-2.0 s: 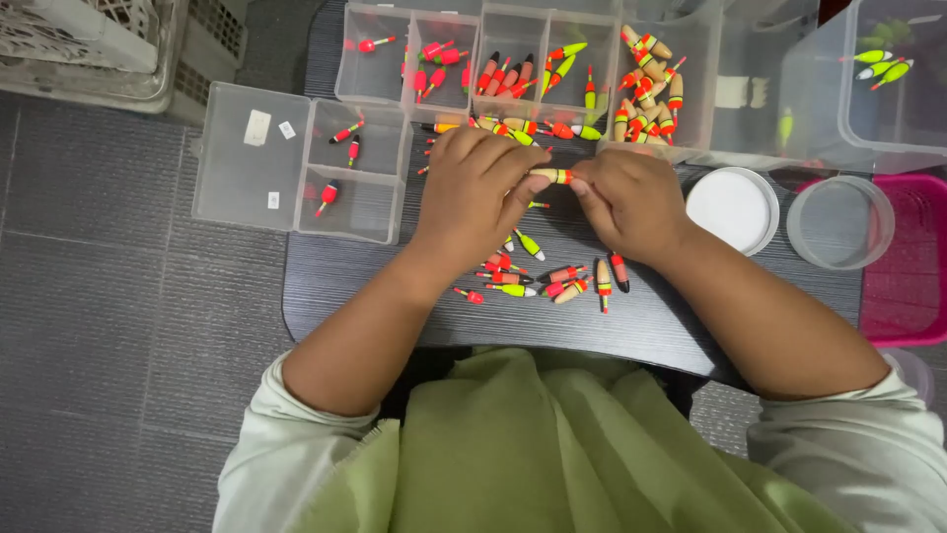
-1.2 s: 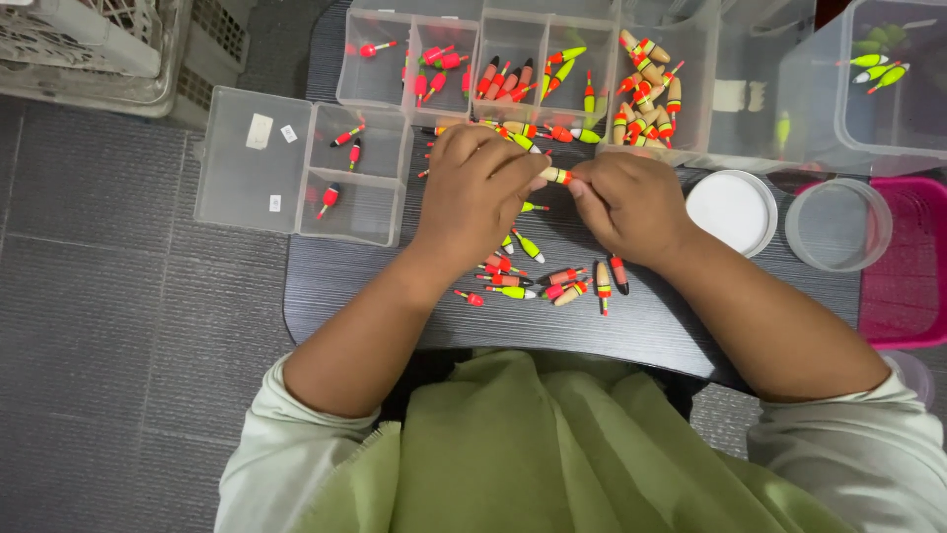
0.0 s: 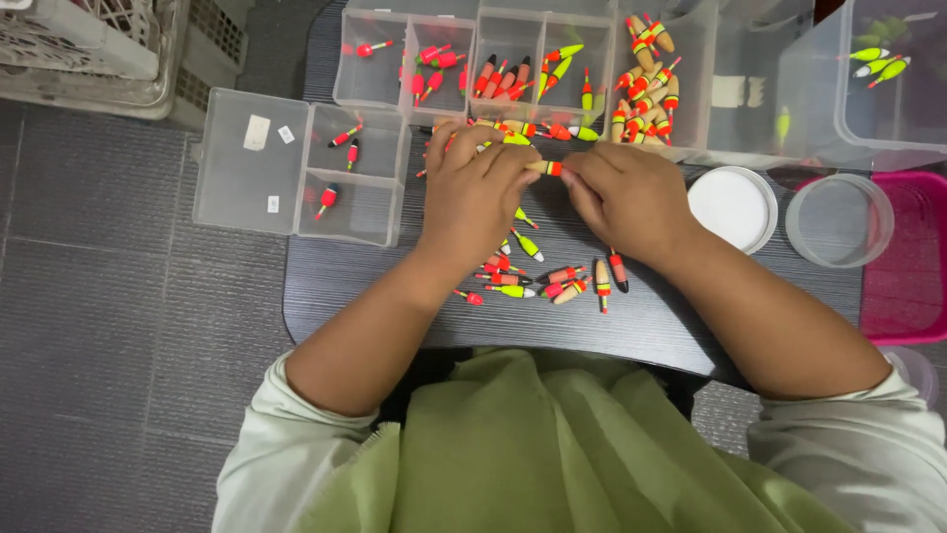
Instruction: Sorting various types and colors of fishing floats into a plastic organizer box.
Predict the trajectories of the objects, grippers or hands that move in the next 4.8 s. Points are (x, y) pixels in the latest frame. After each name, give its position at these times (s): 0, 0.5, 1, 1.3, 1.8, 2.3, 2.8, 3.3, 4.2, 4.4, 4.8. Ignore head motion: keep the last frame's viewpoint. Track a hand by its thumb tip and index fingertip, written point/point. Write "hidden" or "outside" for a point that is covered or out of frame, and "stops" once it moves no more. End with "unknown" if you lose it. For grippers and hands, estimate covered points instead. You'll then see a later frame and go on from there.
tan float with orange and yellow bands: (546, 169) (549, 174) (549, 178) (552, 177) (555, 178) (556, 176) (643, 61) hidden hidden hidden hidden
neon yellow float with white tip: (522, 215) (522, 215) (522, 215) hidden hidden hidden (514, 215) (535, 197) (542, 179) stops
left hand: (540, 168)/(536, 158) (545, 173)/(543, 161) (547, 178)/(545, 165) (551, 184)/(554, 164) (546, 180)/(554, 163) (543, 179)/(554, 160) (509, 223)/(523, 204) (542, 204)/(546, 186) (553, 187)/(542, 172) stops
right hand: (571, 176)/(569, 162) (571, 179)/(567, 171) (571, 186)/(564, 173) (571, 185)/(566, 171) (575, 184)/(564, 172) (574, 186)/(571, 176) (667, 95)/(679, 116) (564, 204)/(565, 193) (570, 183)/(561, 190) (570, 186)/(560, 188) (574, 190)/(571, 184)

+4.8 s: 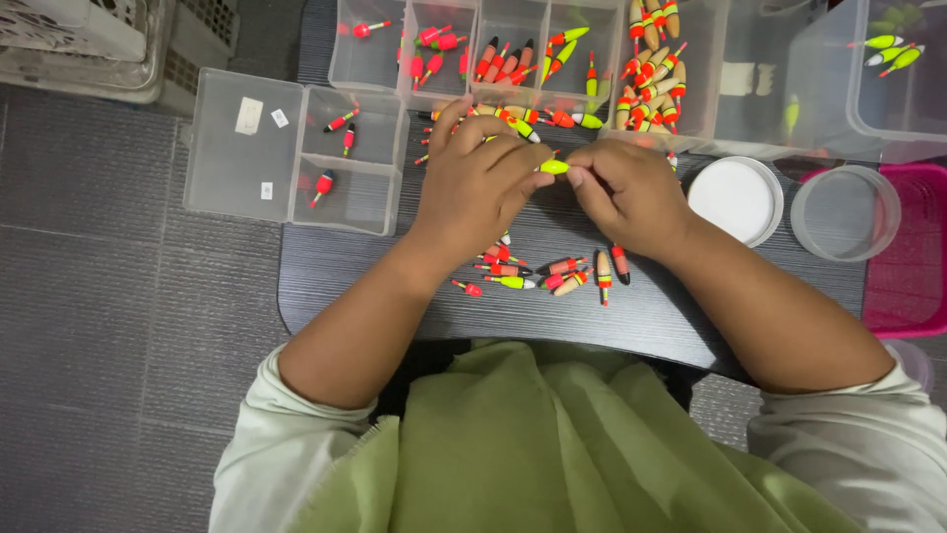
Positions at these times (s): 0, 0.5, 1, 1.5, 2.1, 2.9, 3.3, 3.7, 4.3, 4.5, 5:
neon yellow float with white tip: (553, 167) (556, 165) (559, 167) (617, 133) (834, 85) (836, 42) stops
orange oval float: (561, 118) (561, 118) (561, 118) (561, 118) (561, 118) (559, 131) (552, 148) (545, 168) (548, 169) stops
left hand: (548, 175)/(550, 153) (547, 172)/(546, 154) (550, 171)/(551, 154) (554, 183)/(551, 128) (493, 149)/(523, 112) (478, 158)/(510, 140) (535, 171)/(555, 154) (533, 162)/(532, 164) stops
right hand: (578, 177)/(574, 171) (578, 175)/(578, 171) (588, 170)/(578, 165) (650, 150)/(659, 146) (852, 67)/(860, 66) (566, 173)/(578, 128) (556, 171)/(563, 148) (549, 178)/(544, 153) (546, 186)/(556, 157) stops

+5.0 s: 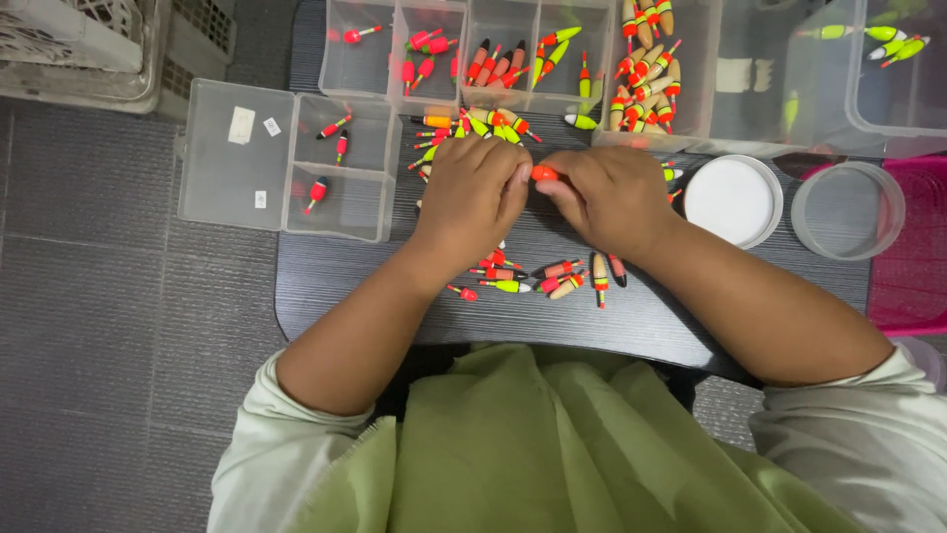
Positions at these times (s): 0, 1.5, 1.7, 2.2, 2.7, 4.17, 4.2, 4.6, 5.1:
orange oval float: (545, 175) (549, 176) (566, 158) (739, 52) stops
neon yellow float with white tip: hidden hidden hidden (523, 178) (538, 172) (547, 173) stops
left hand: (527, 167)/(528, 171) (530, 169)/(530, 171) (534, 170)/(533, 157) (520, 188)/(520, 166) (544, 179)/(543, 157) (538, 173)/(538, 163) stops
right hand: (544, 182)/(548, 156) (544, 187)/(547, 158) (561, 172)/(569, 149) (658, 119)/(692, 95) (567, 178)/(559, 169) stops

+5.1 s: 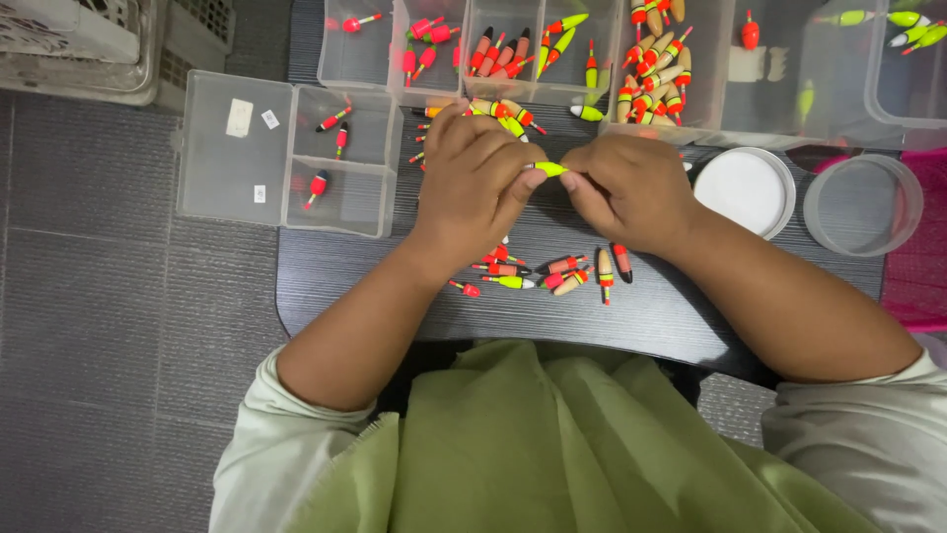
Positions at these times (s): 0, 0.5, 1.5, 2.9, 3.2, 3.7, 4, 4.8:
neon yellow float with white tip: (549, 169) (547, 170) (547, 171) (926, 91) stops
tan float with orange and yellow bands: (605, 271) (605, 271) (605, 271) (605, 271) (605, 271) (605, 271) (597, 236) (577, 152)
salmon float with black tip: (561, 265) (561, 265) (561, 265) (561, 265) (561, 265) (557, 258) (570, 196) hidden
left hand: (543, 172)/(541, 158) (547, 185)/(545, 157) (550, 179)/(550, 153) (529, 163)/(540, 156) (524, 167)/(533, 154) (521, 164)/(528, 152) (475, 184)/(491, 159) (573, 219)/(569, 204)
right hand: (569, 178)/(562, 166) (572, 178)/(563, 169) (574, 180)/(565, 170) (651, 174)/(646, 176) (643, 241)/(634, 202) (485, 347)/(447, 310) (500, 264)/(476, 224) (589, 190)/(592, 175)

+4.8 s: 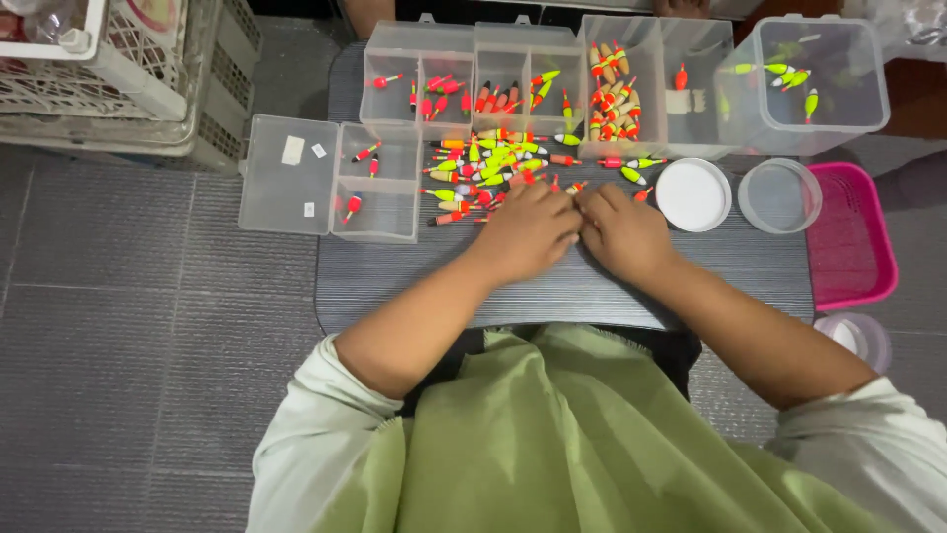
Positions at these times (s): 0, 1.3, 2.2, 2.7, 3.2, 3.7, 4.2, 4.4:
tan float with orange and yellow bands: (573, 190) (603, 220) (601, 225) (604, 224) (602, 222) (602, 223) (604, 223) (665, 156)
left hand: (573, 240)/(570, 228) (580, 217)/(581, 227) (582, 217)/(583, 231) (582, 218)/(584, 231) (576, 215)/(580, 231) (578, 217)/(582, 234) (580, 215)/(584, 229) (589, 230)/(585, 212)
right hand: (584, 221)/(586, 209) (606, 229)/(613, 199) (611, 221)/(612, 225) (604, 233)/(613, 209) (609, 229)/(619, 201) (606, 232)/(615, 213) (607, 233)/(618, 218) (661, 183)/(687, 155)

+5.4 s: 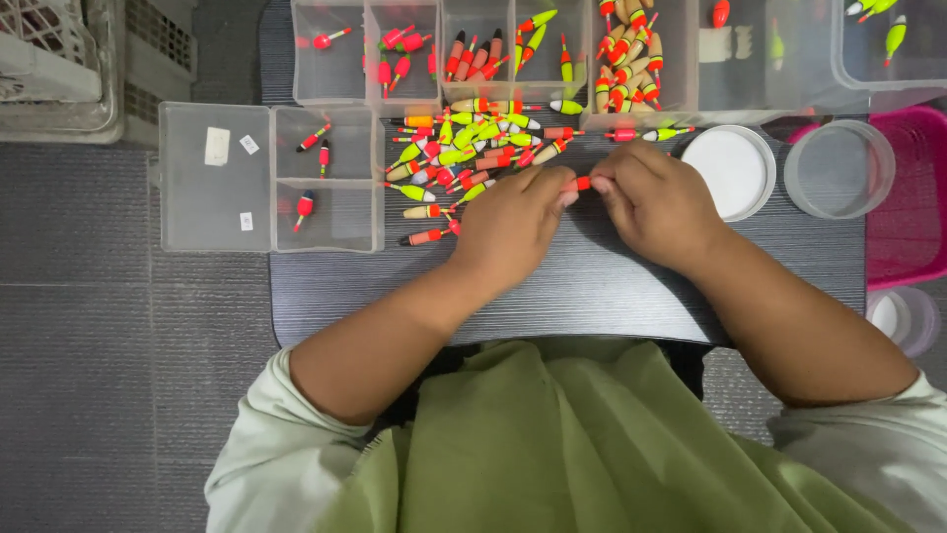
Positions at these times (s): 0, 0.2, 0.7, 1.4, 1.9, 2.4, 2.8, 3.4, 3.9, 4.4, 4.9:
tan float with orange and yellow bands: (549, 151) (549, 151) (549, 151) (549, 151) (549, 151) (557, 168) (571, 169) (595, 171) (610, 171) stops
salmon float with black tip: (577, 184) (578, 185) (581, 187) (584, 192) (589, 186) (459, 35) (455, 27) stops
left hand: (567, 201)/(572, 182) (576, 199)/(575, 178) (574, 191)/(588, 171) (577, 196)/(571, 175) (568, 191)/(571, 173) (505, 116)/(482, 60) (573, 183)/(555, 163) (586, 176)/(583, 154) (593, 173)/(596, 155) stops
right hand: (598, 181)/(601, 176) (598, 185)/(600, 183) (606, 185)/(604, 195) (605, 190)/(602, 195) (614, 182)/(604, 190) (581, 184)/(562, 143) (574, 189)/(567, 169) (607, 179)/(598, 180) stops

